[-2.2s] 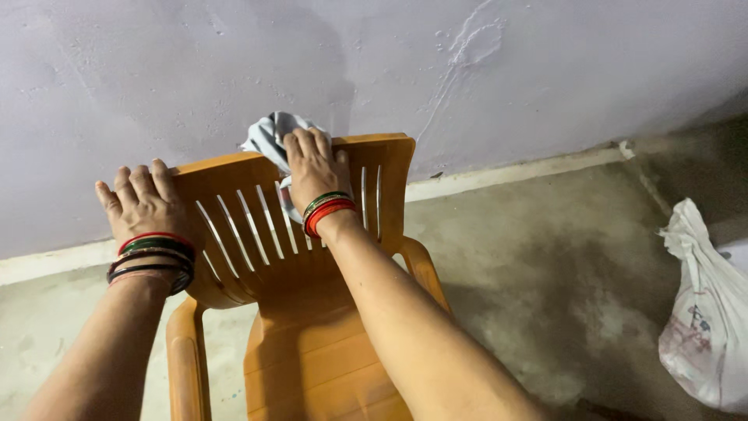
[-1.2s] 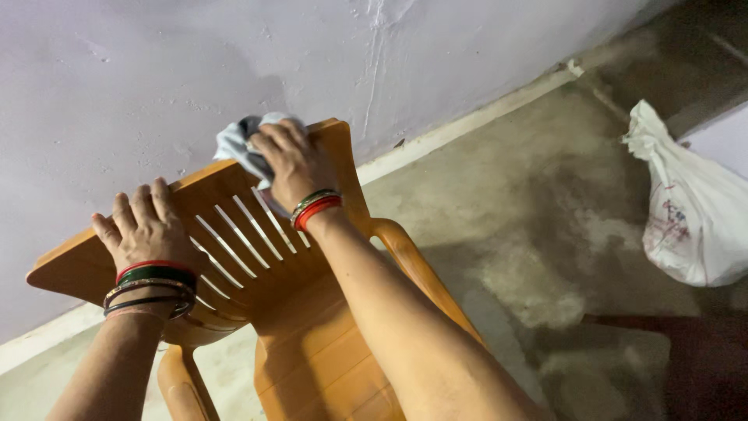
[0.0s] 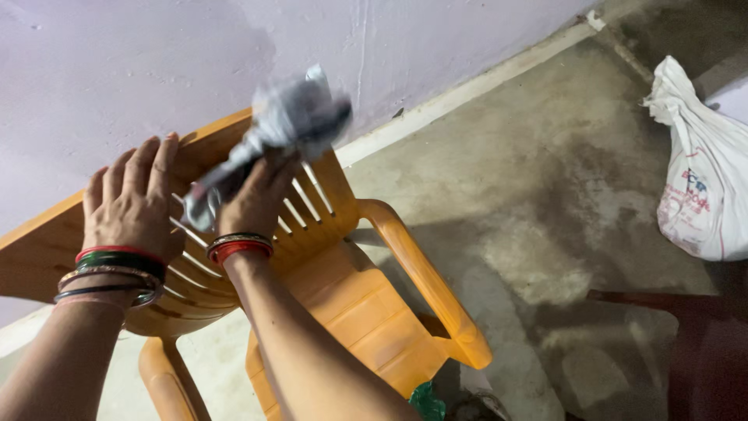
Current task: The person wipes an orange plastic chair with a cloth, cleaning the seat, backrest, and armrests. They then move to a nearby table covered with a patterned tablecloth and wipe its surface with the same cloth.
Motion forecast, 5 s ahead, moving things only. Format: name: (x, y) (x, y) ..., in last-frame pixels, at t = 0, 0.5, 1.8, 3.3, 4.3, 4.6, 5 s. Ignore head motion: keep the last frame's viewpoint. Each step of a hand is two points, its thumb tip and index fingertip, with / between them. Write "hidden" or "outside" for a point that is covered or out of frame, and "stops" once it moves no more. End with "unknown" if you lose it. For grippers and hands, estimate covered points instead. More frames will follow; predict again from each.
grey patterned cleaning cloth: (278, 131) (251, 190) (58, 259) (115, 207) (179, 169) (227, 162) (176, 189)
left hand: (181, 229)/(167, 133) (155, 251)/(145, 167) (126, 299)/(69, 269) (158, 256)/(65, 219) (173, 230)/(123, 174) (179, 241)/(152, 170) (188, 246)/(163, 181)
right hand: (212, 186)/(277, 143) (239, 204)/(280, 175) (92, 276)/(61, 277) (133, 207)/(121, 198) (193, 179)/(183, 163) (260, 166)/(233, 152) (206, 201)/(189, 186)

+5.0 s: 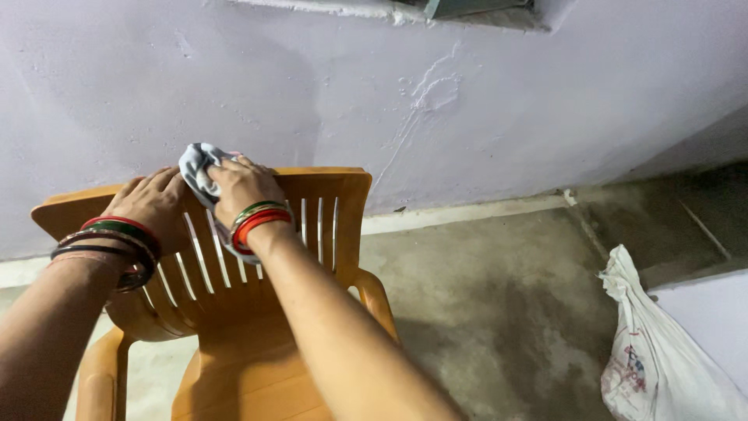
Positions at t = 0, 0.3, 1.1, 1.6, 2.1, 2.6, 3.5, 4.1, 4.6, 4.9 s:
grey patterned cleaning cloth: (208, 172) (190, 173) (204, 160) (187, 165) (202, 156) (289, 145) (288, 139) (154, 159) (92, 168) (171, 166)
left hand: (186, 229)/(184, 167) (157, 236)/(144, 171) (170, 225)/(147, 163) (170, 221)/(154, 163) (193, 215)/(164, 153) (275, 208)/(270, 142) (244, 216)/(260, 143) (119, 236)/(110, 162) (100, 231)/(64, 170) (92, 227)/(58, 172)
right hand: (230, 188)/(218, 173) (207, 192)/(199, 178) (228, 183)/(214, 164) (211, 182)/(198, 166) (223, 172)/(212, 156) (292, 176)/(309, 142) (269, 167)/(298, 149) (177, 170)/(164, 163) (104, 187)/(96, 178) (192, 185)/(182, 162)

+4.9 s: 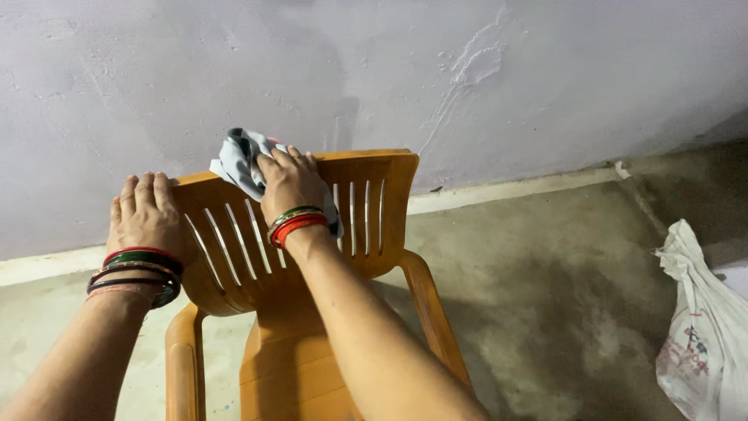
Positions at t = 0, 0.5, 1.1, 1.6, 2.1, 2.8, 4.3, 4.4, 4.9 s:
grey patterned cleaning cloth: (248, 164) (244, 166) (240, 166) (246, 164) (233, 170) (257, 161) (227, 186) (216, 184) (256, 170)
left hand: (179, 219)/(154, 169) (168, 225)/(145, 177) (179, 240)/(141, 183) (177, 227)/(138, 179) (180, 238)/(138, 181) (179, 226)/(141, 176) (184, 222)/(175, 179) (187, 217)/(174, 179) (188, 213)/(174, 174)
right hand: (265, 181)/(257, 160) (262, 185)/(250, 167) (258, 174)/(251, 163) (271, 179)/(260, 158) (251, 190)/(239, 172) (274, 174)/(266, 165) (238, 178)/(235, 175) (218, 181)/(227, 187) (265, 165)/(262, 163)

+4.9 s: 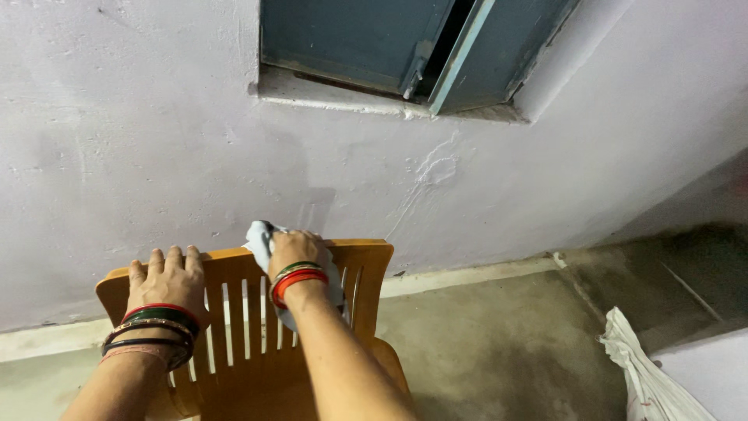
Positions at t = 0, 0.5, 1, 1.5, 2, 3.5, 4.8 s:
grey patterned cleaning cloth: (267, 249) (311, 240) (392, 218) (346, 241) (342, 266) (267, 316) (245, 342)
left hand: (191, 285)/(186, 246) (238, 289)/(246, 231) (321, 244)/(331, 198) (351, 250)/(360, 200) (339, 240)/(358, 201) (174, 303)/(197, 263) (179, 413)/(208, 343)
right hand: (277, 246)/(272, 243) (326, 244)/(321, 236) (395, 236)/(398, 221) (348, 247)/(354, 240) (343, 269)/(351, 261) (223, 317)/(217, 309) (213, 375)/(231, 349)

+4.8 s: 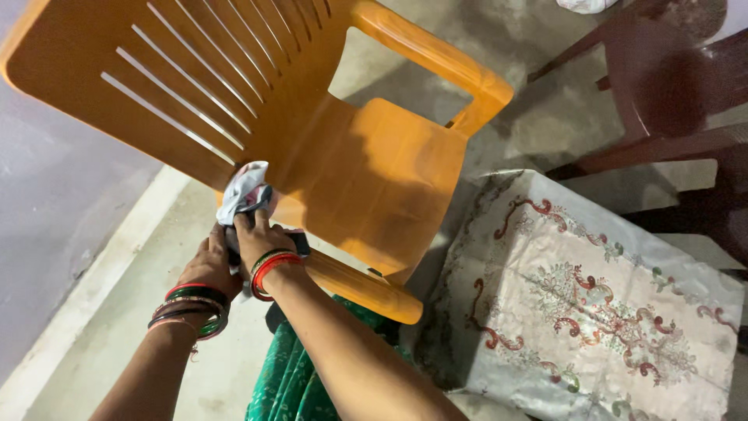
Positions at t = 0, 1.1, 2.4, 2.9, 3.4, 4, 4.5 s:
grey patterned cleaning cloth: (248, 205) (259, 207) (278, 211) (301, 231) (315, 243) (284, 231) (306, 250)
left hand: (243, 274)/(217, 222) (233, 255)/(229, 208) (241, 256)/(238, 195) (266, 269)/(272, 205) (276, 247)/(269, 201) (238, 206)/(217, 189) (256, 216)/(238, 195)
right hand: (246, 241)/(241, 216) (254, 234)/(246, 205) (264, 244)/(262, 206) (285, 270)/(290, 222) (300, 259)/(314, 228) (275, 256)/(272, 230) (300, 258)/(305, 239)

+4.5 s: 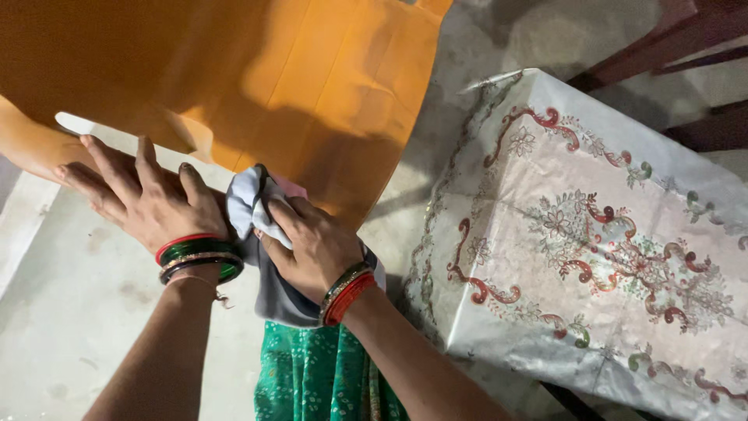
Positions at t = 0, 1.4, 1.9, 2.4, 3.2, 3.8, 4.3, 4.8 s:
grey patterned cleaning cloth: (267, 216) (273, 210) (281, 217) (263, 172) (284, 226) (280, 225) (282, 227) (278, 220)
left hand: (181, 173)/(143, 143) (254, 164)/(245, 172) (260, 177)/(254, 172) (218, 181)/(205, 148) (183, 195)/(101, 176) (202, 187)/(168, 149) (180, 194)/(184, 168) (191, 178)/(196, 161)
right hand: (258, 230)/(262, 199) (274, 204)/(283, 184) (298, 199)/(295, 181) (234, 194)/(229, 170) (281, 245)/(267, 219) (282, 257)/(270, 224) (277, 254)/(274, 223) (273, 238)/(271, 209)

